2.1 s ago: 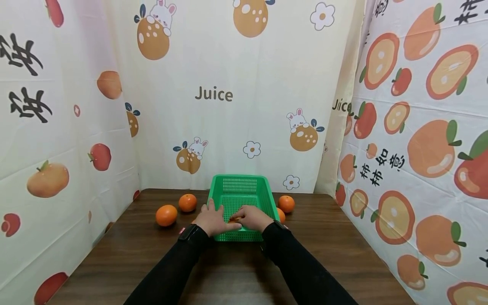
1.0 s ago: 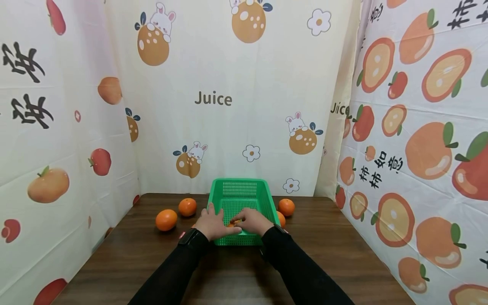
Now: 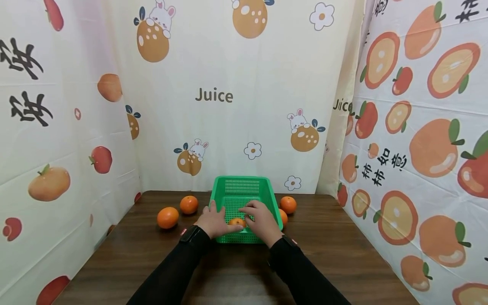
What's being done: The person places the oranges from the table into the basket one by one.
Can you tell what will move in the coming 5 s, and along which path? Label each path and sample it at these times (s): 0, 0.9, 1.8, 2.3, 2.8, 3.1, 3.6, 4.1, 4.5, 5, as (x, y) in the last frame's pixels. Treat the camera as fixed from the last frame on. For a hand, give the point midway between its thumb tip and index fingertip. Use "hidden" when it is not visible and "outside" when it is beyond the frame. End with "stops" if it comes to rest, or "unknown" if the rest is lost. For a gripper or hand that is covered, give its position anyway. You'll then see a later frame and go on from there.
right hand: (241, 215) (285, 225) (286, 221) (281, 213) (274, 212) (273, 216) (273, 221) (272, 228) (275, 228) (285, 220)

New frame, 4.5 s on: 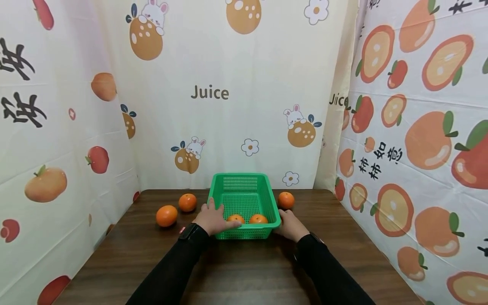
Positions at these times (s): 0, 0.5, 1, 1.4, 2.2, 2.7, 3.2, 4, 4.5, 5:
orange: hidden (285, 216) (287, 216) (289, 214) (290, 211) (288, 210) (287, 208) (285, 207) (283, 207) (280, 205)
right hand: (273, 224) (283, 216) (285, 215) (286, 212) (287, 208) (286, 207) (283, 207) (280, 207) (278, 207) (274, 204)

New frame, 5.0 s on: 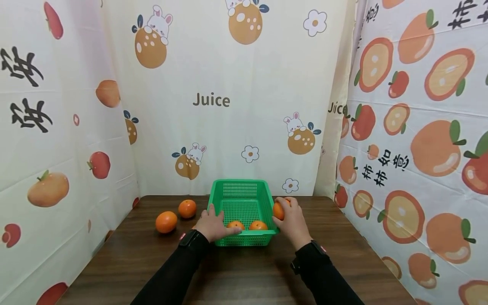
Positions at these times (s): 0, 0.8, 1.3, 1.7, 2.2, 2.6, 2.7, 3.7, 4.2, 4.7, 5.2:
orange: (281, 210) (274, 209) (271, 207) (270, 205) (269, 204) (266, 203) (264, 202) (261, 198) (258, 201) stops
right hand: (274, 210) (269, 207) (266, 205) (265, 203) (264, 202) (259, 203) (257, 203) (255, 199) (253, 204) stops

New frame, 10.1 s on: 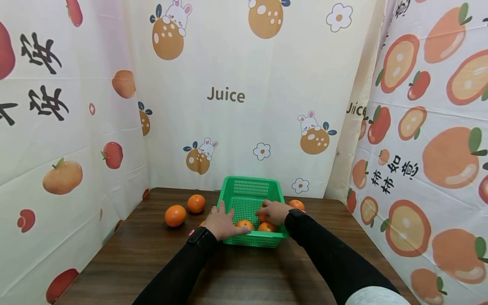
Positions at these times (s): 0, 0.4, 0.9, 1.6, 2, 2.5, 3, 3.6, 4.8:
right hand: (259, 219) (260, 220) (260, 221) (262, 218) (268, 218) (278, 219) (285, 222) (292, 229) (296, 217)

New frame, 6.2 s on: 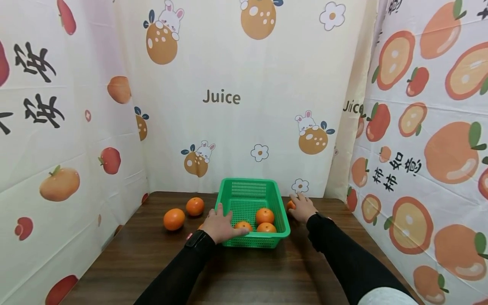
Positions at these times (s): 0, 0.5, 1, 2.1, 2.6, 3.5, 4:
orange: (294, 207) (294, 206) (292, 208) hidden hidden (294, 241) hidden
right hand: (291, 203) (289, 203) (289, 208) (284, 222) unknown

